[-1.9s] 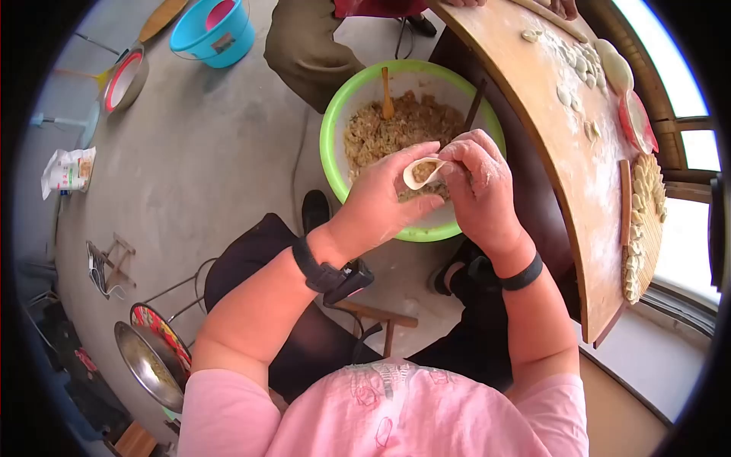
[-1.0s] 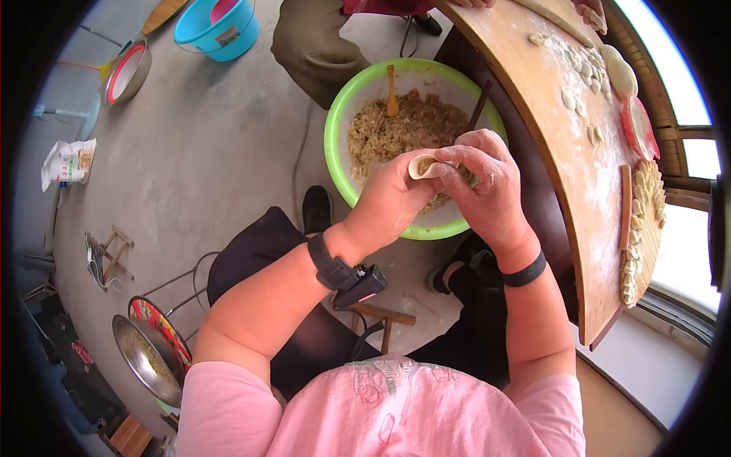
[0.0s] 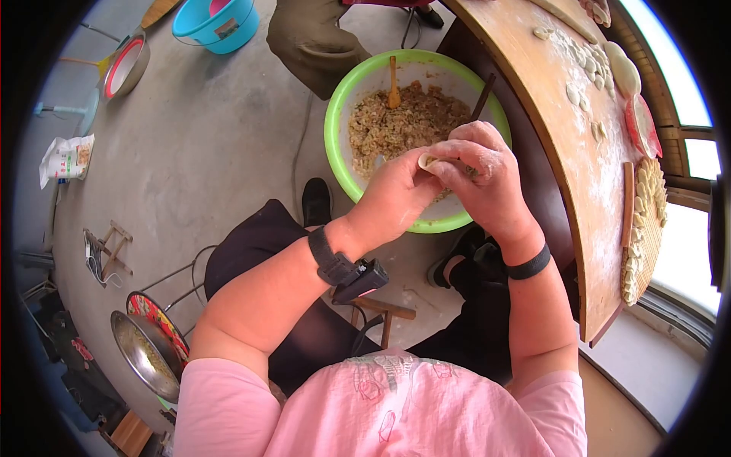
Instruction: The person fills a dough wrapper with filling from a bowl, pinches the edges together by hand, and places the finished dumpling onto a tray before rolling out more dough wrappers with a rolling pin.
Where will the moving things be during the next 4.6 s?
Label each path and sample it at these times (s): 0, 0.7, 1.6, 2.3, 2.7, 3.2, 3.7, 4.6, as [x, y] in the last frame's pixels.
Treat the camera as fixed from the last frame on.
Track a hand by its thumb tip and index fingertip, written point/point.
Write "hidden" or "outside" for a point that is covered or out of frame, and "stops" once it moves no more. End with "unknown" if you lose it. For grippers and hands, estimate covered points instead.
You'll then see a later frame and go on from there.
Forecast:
white hand-pinched dumpling: [429, 162] [423, 148] [425, 150] [423, 140] [427, 128] [438, 140] [433, 146] [448, 152]
left hand: [449, 179]/[458, 161] [428, 152]/[437, 137] [428, 152]/[435, 138] [415, 136]/[437, 133] [415, 125]/[435, 118] [432, 138]/[450, 134] [432, 142]/[443, 138] [461, 156]/[469, 157]
right hand: [441, 164]/[440, 157] [440, 166]/[444, 138] [447, 148]/[448, 136] [448, 138]/[446, 135] [447, 135]/[446, 140] [457, 139]/[455, 140] [452, 149]/[453, 145] [461, 146]/[460, 146]

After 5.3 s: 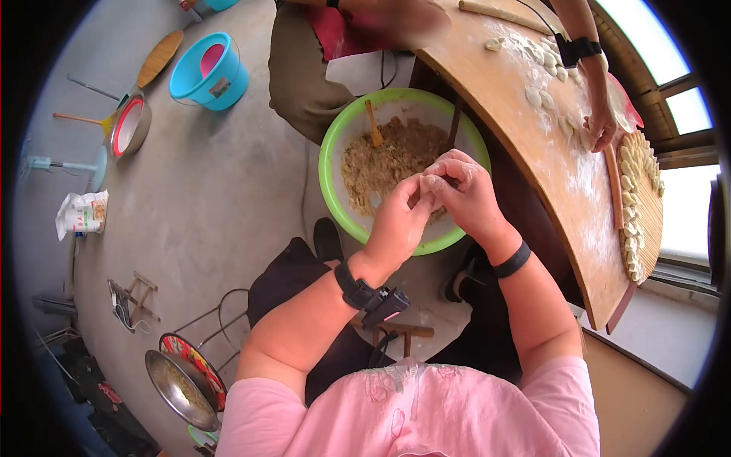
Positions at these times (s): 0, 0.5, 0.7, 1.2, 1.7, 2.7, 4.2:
white hand-pinched dumpling: [426, 185] [427, 187] [414, 182] [430, 193] [423, 171] [426, 137] [404, 144]
left hand: [435, 188]/[441, 180] [432, 189]/[437, 184] [417, 182]/[422, 175] [404, 169]/[437, 189] [384, 155]/[437, 162] [395, 116]/[437, 131] [381, 136]/[415, 143]
right hand: [429, 181]/[428, 177] [429, 174]/[427, 170] [428, 177]/[428, 174] [433, 176]/[429, 182] [442, 159]/[436, 166] [463, 122]/[429, 162] [441, 131]/[410, 170]

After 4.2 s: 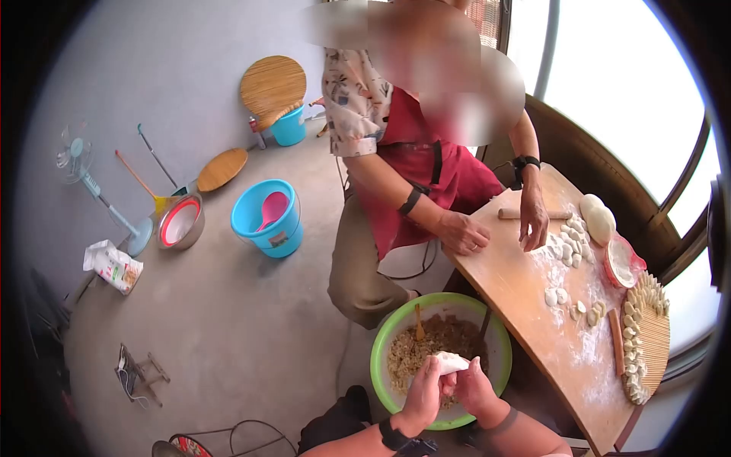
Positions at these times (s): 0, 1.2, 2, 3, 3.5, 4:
white hand-pinched dumpling: [450, 363] [474, 392] [485, 374] [475, 355] [472, 364] [470, 370]
left hand: [435, 358]/[458, 362] [464, 388]/[483, 388] [476, 370]/[489, 366] [467, 345]/[482, 346] [465, 350]/[480, 348] [464, 353]/[480, 353]
right hand: [478, 355]/[452, 381] [485, 385]/[460, 395] [490, 367]/[471, 378] [482, 344]/[465, 366] [473, 351]/[459, 367] [471, 352]/[452, 358]

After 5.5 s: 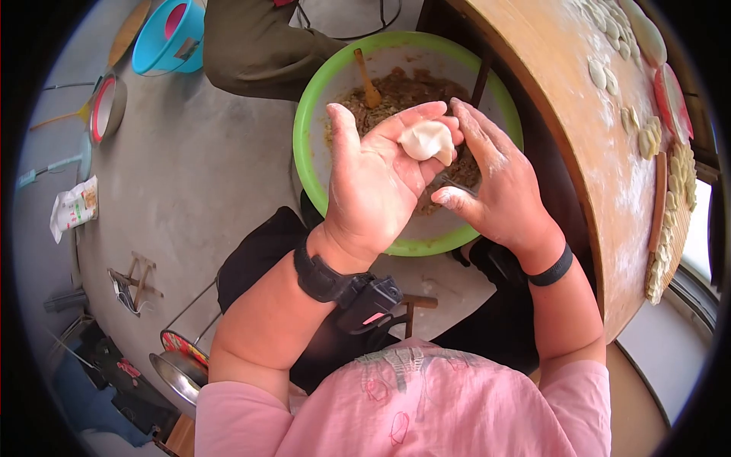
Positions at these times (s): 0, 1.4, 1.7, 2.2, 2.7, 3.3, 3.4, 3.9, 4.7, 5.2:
white hand-pinched dumpling: [427, 142] [416, 141] [418, 136] [417, 157] [409, 168] [404, 143] [407, 137] [426, 138] [554, 225] [653, 272]
left hand: [326, 101]/[440, 99] [337, 86]/[449, 88] [338, 83]/[444, 83] [339, 110]/[437, 108] [333, 128]/[428, 125] [344, 106]/[425, 111] [346, 99]/[426, 104] [359, 93]/[432, 97] [340, 211]/[419, 179] [483, 216]/[519, 209]
right hand: [437, 189]/[456, 114] [431, 166]/[436, 143] [433, 160]/[437, 131] [453, 149]/[447, 130] [428, 173]/[427, 149] [423, 141]/[428, 134] [424, 134]/[429, 127] [425, 161]/[432, 119] [574, 233]/[538, 199] [649, 279]/[656, 264]

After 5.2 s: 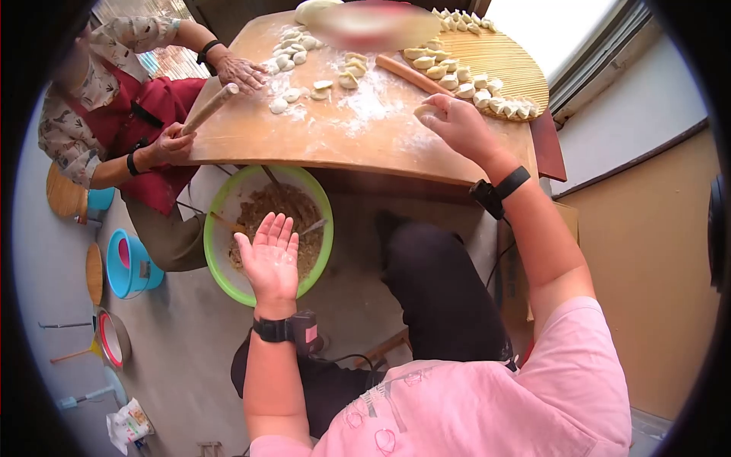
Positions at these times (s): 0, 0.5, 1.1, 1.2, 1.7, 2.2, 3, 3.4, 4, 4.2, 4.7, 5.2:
white hand-pinched dumpling: [426, 112] [415, 136] [517, 76] [513, 83] [508, 88] [509, 90] hidden hidden hidden hidden hidden hidden
left hand: [233, 233]/[272, 214] [257, 209]/[294, 198] [270, 206]/[304, 200] [270, 203]/[302, 198] [275, 199]/[306, 196] [270, 204]/[302, 200] [258, 212]/[290, 202] [227, 242]/[258, 229] [211, 246]/[237, 229] [231, 232]/[241, 220] [249, 236]/[252, 239] [233, 237]/[240, 235]
right hand: [425, 120]/[426, 106] [424, 136]/[428, 134] [520, 76]/[523, 78] [514, 78]/[518, 80] [508, 83]/[508, 84] [511, 85]/[510, 88] [451, 119]/[452, 107] [423, 149]/[427, 142] [418, 144]/[425, 137] [414, 147]/[419, 137] [419, 147]/[425, 137] [418, 147]/[425, 137]

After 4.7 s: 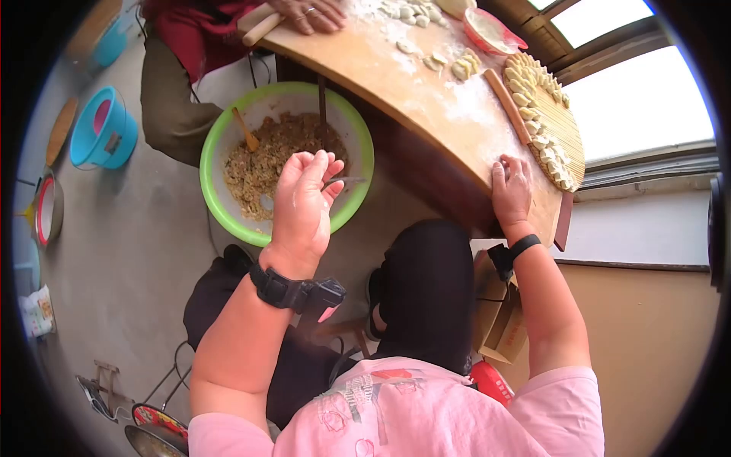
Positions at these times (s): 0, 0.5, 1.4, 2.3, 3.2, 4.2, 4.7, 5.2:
pale yellowish dumpling: [460, 71] [460, 71] [460, 71] [460, 71] [445, 105] [564, 138] [543, 131] [543, 131]
left hand: [318, 154]/[317, 159] [298, 145]/[304, 148] [339, 129]/[350, 136] [345, 132]/[356, 138] [345, 131]/[357, 137] [361, 143]/[369, 153] stops
right hand: [498, 166]/[503, 160] [498, 165]/[503, 160] [473, 70]/[479, 68] [473, 115]/[470, 115] [456, 100]/[462, 102] [575, 137]/[572, 141] [555, 127]/[553, 135] [554, 127]/[551, 137]

